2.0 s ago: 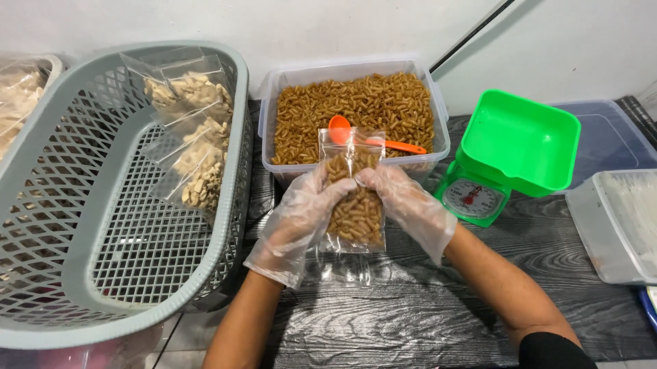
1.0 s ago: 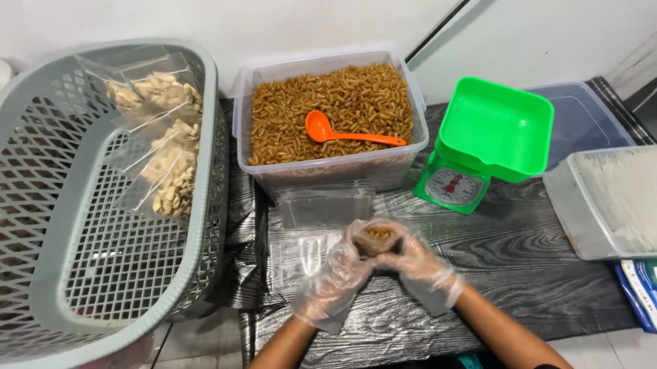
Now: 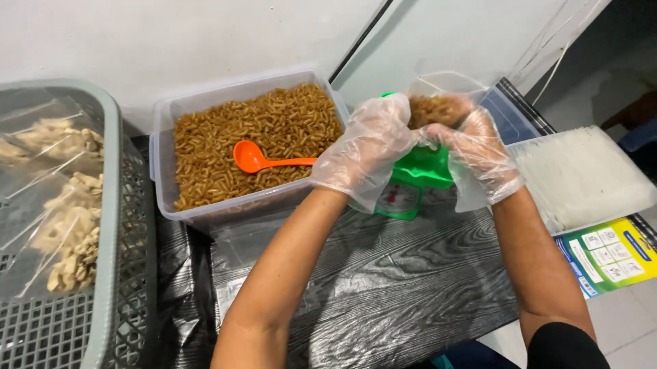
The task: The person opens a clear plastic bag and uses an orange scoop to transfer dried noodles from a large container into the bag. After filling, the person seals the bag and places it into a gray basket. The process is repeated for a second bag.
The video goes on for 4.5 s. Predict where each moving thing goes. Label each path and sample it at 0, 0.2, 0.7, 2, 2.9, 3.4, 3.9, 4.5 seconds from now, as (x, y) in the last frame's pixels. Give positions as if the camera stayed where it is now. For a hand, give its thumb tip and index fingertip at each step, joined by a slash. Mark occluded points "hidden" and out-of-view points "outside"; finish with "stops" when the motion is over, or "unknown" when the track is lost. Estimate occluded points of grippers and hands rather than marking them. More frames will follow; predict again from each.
clear plastic bag of dried noodles: (438, 106) (435, 111) (432, 115) (311, 258) (300, 266) (287, 275) (289, 293) (244, 328)
left hand: (431, 135)/(404, 119) (437, 144)/(411, 111) (427, 144)/(420, 104) (309, 258)/(301, 230) (286, 270)/(261, 308) (264, 273)/(273, 278) (276, 265)/(283, 260) outside/(243, 289)
right hand: (412, 132)/(420, 105) (427, 135)/(438, 94) (450, 133)/(459, 90) (314, 241)/(307, 223) (308, 249)/(308, 251) (304, 266)/(303, 260) (321, 286)/(289, 283) (247, 287)/(239, 298)

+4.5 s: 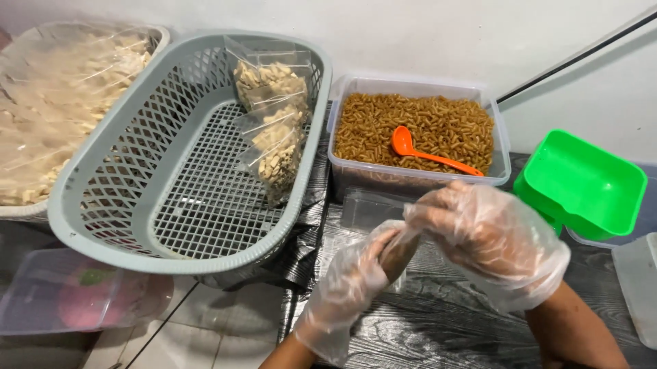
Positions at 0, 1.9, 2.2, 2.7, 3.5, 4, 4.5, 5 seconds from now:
clear plastic bag of dried noodles: (400, 249) (281, 177) stops
clear plastic zip bag: hidden (360, 261) (373, 267) (394, 257) (420, 220) (429, 191) (428, 198) (421, 190)
left hand: (396, 273)/(405, 223) (379, 270)/(373, 246) (390, 314)/(384, 242) (415, 302)/(403, 233) (435, 268)/(413, 182) (432, 232)/(449, 154) (432, 211)/(444, 144) (423, 207)/(429, 142)
right hand: (423, 217)/(411, 224) (380, 257)/(381, 238) (388, 274)/(386, 245) (402, 238)/(392, 228) (446, 216)/(433, 204) (435, 200)/(436, 176) (428, 181)/(420, 166) (423, 187)/(425, 172)

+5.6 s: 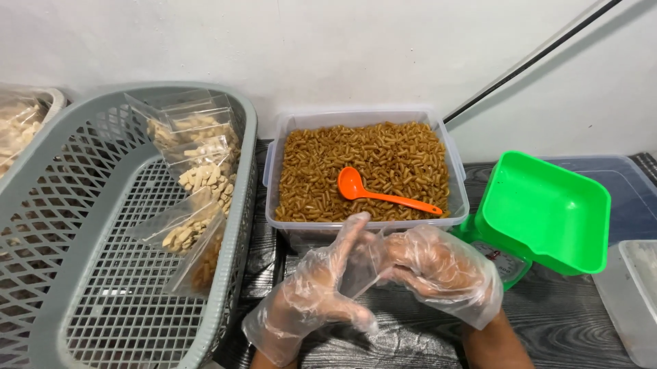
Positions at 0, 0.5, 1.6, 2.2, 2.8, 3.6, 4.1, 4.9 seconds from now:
clear plastic zip bag: (364, 264) (354, 272) (299, 231) stops
orange plastic scoop: (377, 196) (377, 196) (363, 201) (338, 192) (346, 185) (420, 144) (387, 179) (392, 131)
left hand: (367, 326)/(358, 216) (376, 318)/(372, 241) (325, 233)/(284, 208) stops
right hand: (380, 276)/(368, 257) (364, 293)/(344, 265) (377, 205)/(382, 198) (348, 197)/(345, 192) (353, 202)/(342, 196) (407, 167)/(403, 165) (380, 182)/(383, 179) (382, 146)/(376, 143)

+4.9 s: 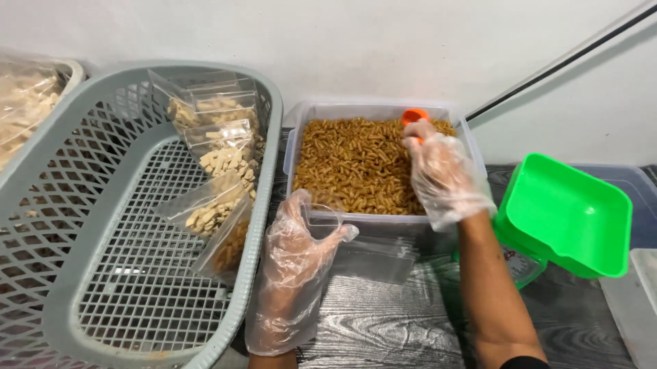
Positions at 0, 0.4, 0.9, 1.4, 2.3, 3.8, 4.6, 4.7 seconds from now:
orange plastic scoop: (417, 127) (365, 161) (421, 123) (425, 177) (430, 112) (409, 150) (399, 168) (396, 170)
right hand: (409, 142)/(402, 138) (379, 171)/(374, 166) (417, 144)/(411, 141) (410, 191)/(405, 186) (411, 127)/(407, 127) (408, 160)/(402, 160) (438, 179)/(427, 191) (447, 179)/(434, 189)

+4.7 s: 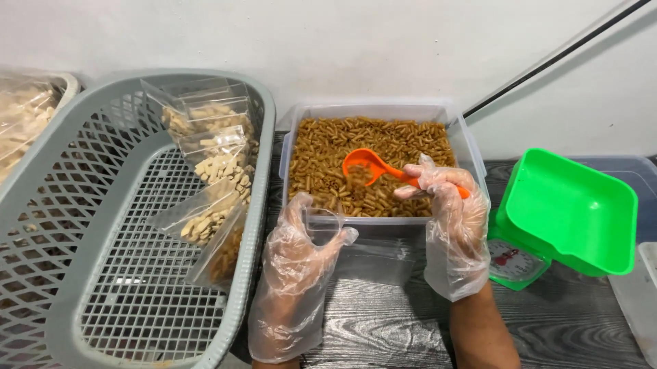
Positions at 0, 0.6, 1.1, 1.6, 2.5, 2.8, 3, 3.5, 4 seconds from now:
orange plastic scoop: (391, 171) (364, 200) (423, 169) (413, 176) (357, 204) (399, 175) (437, 168) (419, 185) (389, 181)
right hand: (443, 179)/(431, 189) (427, 241)/(413, 228) (437, 185)/(421, 183) (439, 178)/(428, 188) (410, 260)/(393, 242) (435, 217)/(426, 203) (441, 179)/(428, 174) (448, 182)/(434, 185) (439, 202)/(435, 198)

